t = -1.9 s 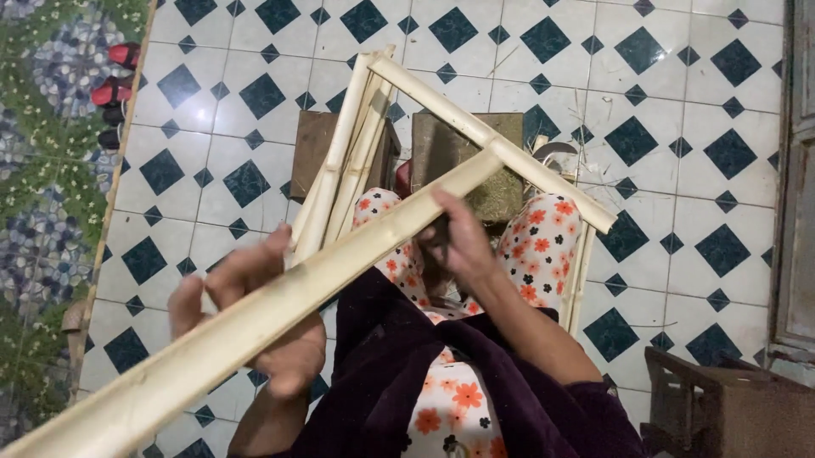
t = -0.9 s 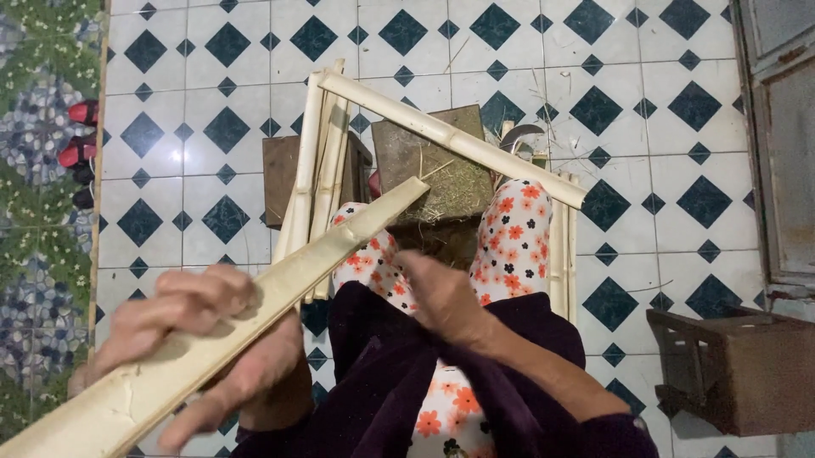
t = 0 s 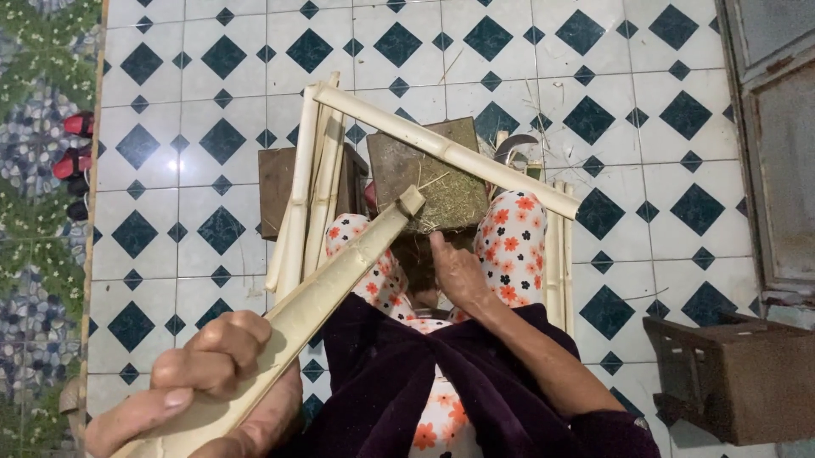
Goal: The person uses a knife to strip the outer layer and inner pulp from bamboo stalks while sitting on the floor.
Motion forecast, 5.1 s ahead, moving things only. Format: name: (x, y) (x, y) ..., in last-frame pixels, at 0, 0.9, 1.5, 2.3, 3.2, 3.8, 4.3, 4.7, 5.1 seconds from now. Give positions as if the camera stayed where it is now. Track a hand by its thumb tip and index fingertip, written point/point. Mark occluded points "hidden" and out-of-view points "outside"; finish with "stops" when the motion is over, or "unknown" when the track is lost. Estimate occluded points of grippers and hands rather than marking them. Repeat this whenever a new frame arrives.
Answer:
long split bamboo stalk with green skin: (280, 328) (261, 335) (248, 335) (260, 326) (266, 333) (265, 326) (269, 326) (263, 321) (255, 328)
dark-bladed knife: (424, 226) (417, 236) (420, 209) (410, 233) (423, 210) (397, 233) (386, 249) (417, 218) (418, 220)
left hand: (225, 426)/(185, 397) (179, 435)/(173, 401) (166, 414)/(173, 390) (157, 412)/(152, 388) (180, 414)/(168, 396) (164, 409)/(165, 381) (169, 391)/(180, 372) (158, 392)/(152, 377) (172, 391)/(165, 382)
right hand: (435, 257)/(435, 249) (427, 257)/(425, 259) (438, 224)/(431, 263) (426, 254)/(423, 241) (436, 231)/(429, 252) (402, 260)/(408, 241) (403, 259)/(397, 265) (422, 242)/(424, 245) (432, 243)/(426, 252)

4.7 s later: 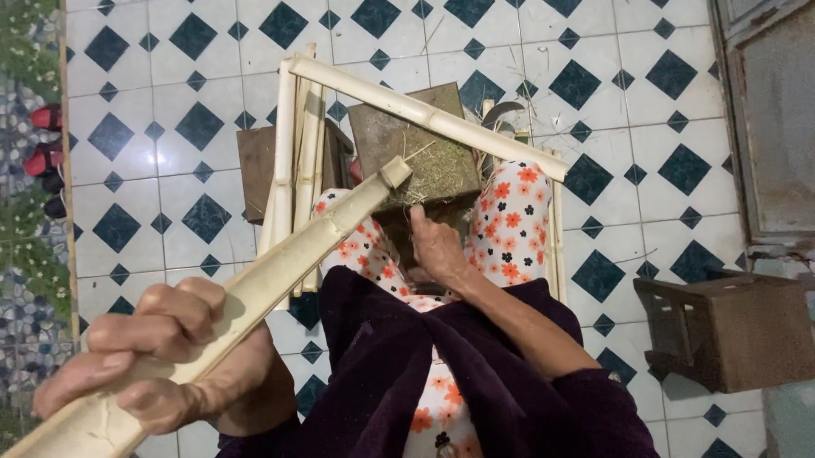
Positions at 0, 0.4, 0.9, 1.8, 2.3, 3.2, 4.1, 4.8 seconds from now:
long split bamboo stalk with green skin: (239, 308) (232, 315) (254, 311) (269, 310) (266, 307) (283, 297) (282, 306) (281, 311)
dark-bladed knife: (404, 201) (405, 203) (386, 226) (412, 181) (392, 201) (410, 191) (408, 183) (408, 182)
left hand: (130, 385)/(124, 370) (145, 383)/(139, 375) (166, 392)/(162, 383) (186, 394)/(181, 384) (183, 392)/(178, 379) (188, 403)/(191, 380) (196, 410)/(140, 381) (222, 388)/(192, 402)
right hand: (409, 225)/(412, 228) (419, 226)/(415, 235) (399, 243)/(402, 237) (427, 187)/(422, 222) (400, 222)/(405, 214) (419, 207)/(420, 204) (426, 199)/(430, 221) (420, 205)/(422, 206)

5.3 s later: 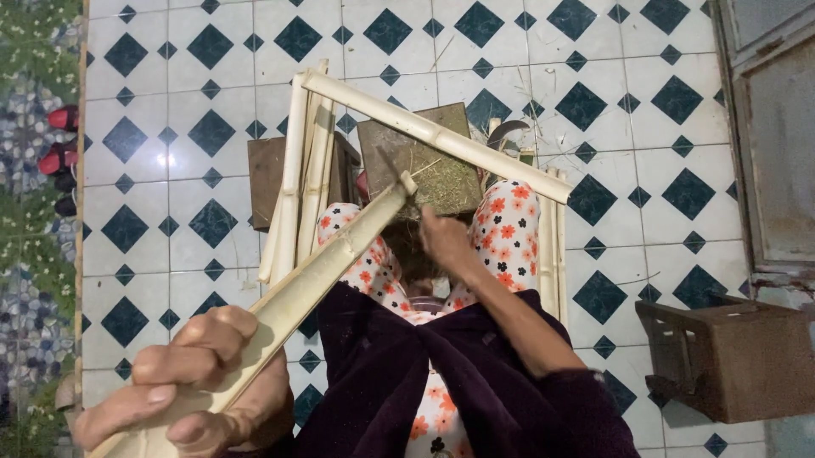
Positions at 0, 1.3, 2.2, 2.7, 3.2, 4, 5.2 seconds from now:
long split bamboo stalk with green skin: (270, 324) (275, 347) (253, 335) (259, 336) (266, 337) (245, 331) (241, 325)
dark-bladed knife: (407, 191) (418, 190) (389, 235) (409, 205) (411, 191) (356, 252) (351, 247)
left hand: (196, 407)/(168, 384) (211, 454)/(194, 438) (163, 423)/(163, 397) (161, 430)/(156, 420) (174, 440)/(175, 426) (154, 407)/(149, 406) (162, 380)/(152, 376)
right hand: (421, 223)/(423, 220) (424, 216)/(423, 203) (413, 250)/(408, 243) (424, 215)/(425, 243) (431, 200)/(433, 233) (400, 267)/(388, 259) (400, 266)/(386, 251)

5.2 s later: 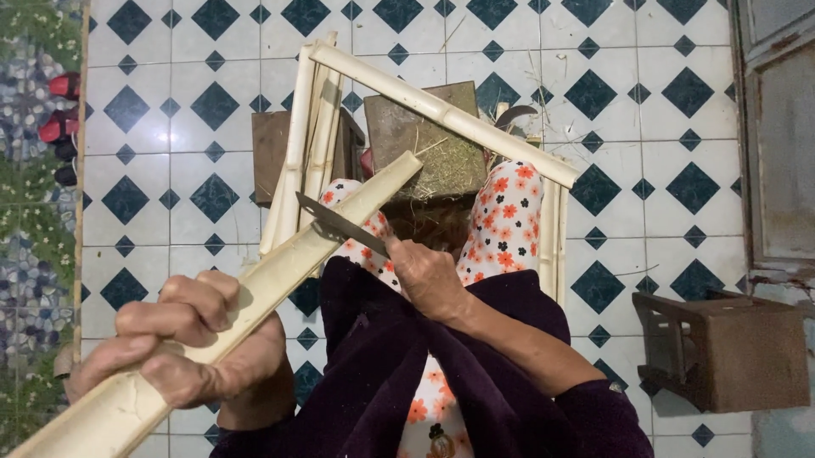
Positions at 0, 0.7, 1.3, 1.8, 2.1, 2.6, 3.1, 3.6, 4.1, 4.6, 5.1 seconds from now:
long split bamboo stalk with green skin: (244, 305) (271, 308) (287, 308) (292, 303) (295, 310) (288, 309) (287, 306) (281, 309) (274, 304) stops
dark-bladed knife: (354, 232) (392, 216) (362, 236) (383, 223) (420, 178) (403, 208) (400, 212) (420, 188) (419, 182) (355, 229) (415, 171)
left hand: (164, 357)/(153, 353) (174, 392)/(171, 382) (196, 406)/(199, 396) (195, 409)/(202, 398) (205, 416)/(201, 399) (174, 419)/(186, 399) (210, 388)/(185, 404) (221, 404)/(183, 394) (178, 400)/(135, 371) (143, 400)/(134, 390) (203, 393)/(152, 388)
right hand: (403, 252)/(389, 237) (410, 240)/(411, 235) (393, 252)/(401, 250) (407, 242)/(412, 240) (436, 182)/(442, 217) (414, 219)/(420, 231) (415, 225)/(422, 236) (435, 195)/(435, 224) (437, 194)/(440, 212) (389, 248)/(392, 247) (434, 182)/(437, 208)

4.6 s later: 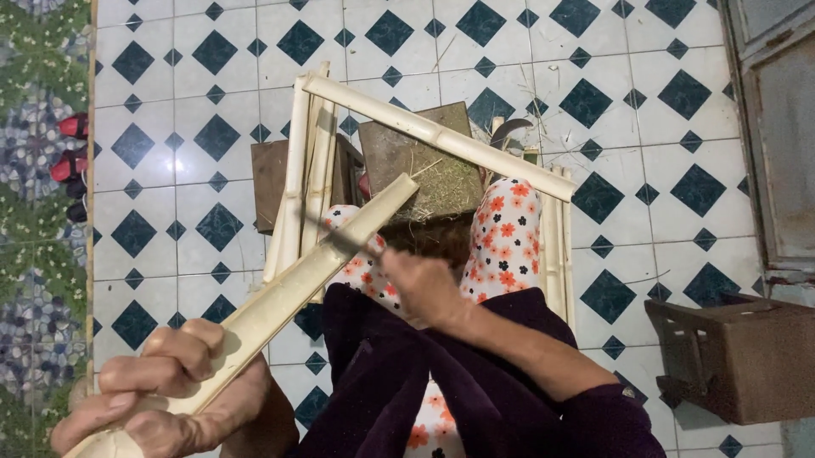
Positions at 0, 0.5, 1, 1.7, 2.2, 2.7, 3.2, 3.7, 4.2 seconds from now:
dark-bladed knife: (354, 244) (412, 183) (413, 214) (415, 208) (400, 223) (372, 229) (348, 238) (378, 231) (407, 216)
left hand: (140, 420)/(132, 410) (198, 411)/(148, 408) (133, 411)/(135, 406) (132, 416)/(131, 405) (131, 407)/(134, 404) (137, 401)/(138, 406) (131, 404)/(132, 406) (132, 409)/(132, 408) (127, 398)/(125, 401)
right hand: (389, 261)/(391, 260) (431, 194)/(436, 218) (432, 234)/(428, 239) (430, 212)/(434, 250) (414, 234)/(417, 250) (398, 241)/(398, 250) (384, 253)/(387, 254) (398, 239)/(404, 256) (417, 226)/(421, 250)

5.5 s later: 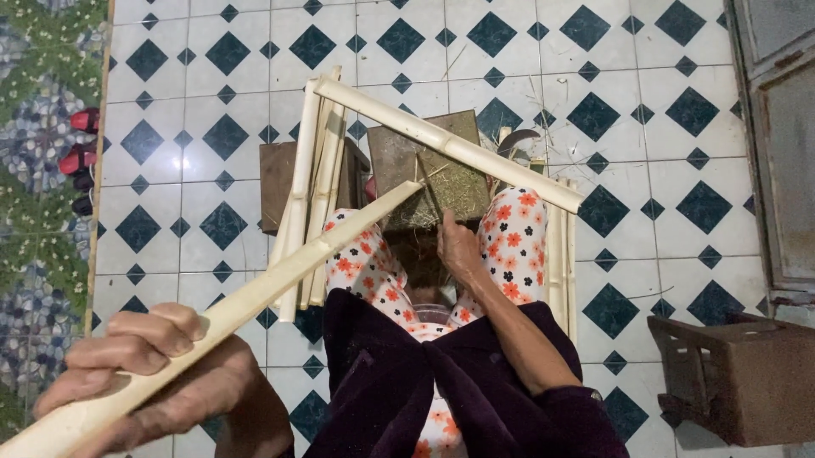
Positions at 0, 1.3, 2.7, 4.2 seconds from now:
dark-bladed knife: (432, 198) (395, 209) (417, 210) (330, 299)
left hand: (105, 432)/(118, 374) (92, 440)/(104, 366) outside/(108, 382) outside/(117, 375)
right hand: (446, 216)/(443, 235) (404, 219)/(400, 240) (428, 239)/(430, 246) (389, 309)/(363, 314)

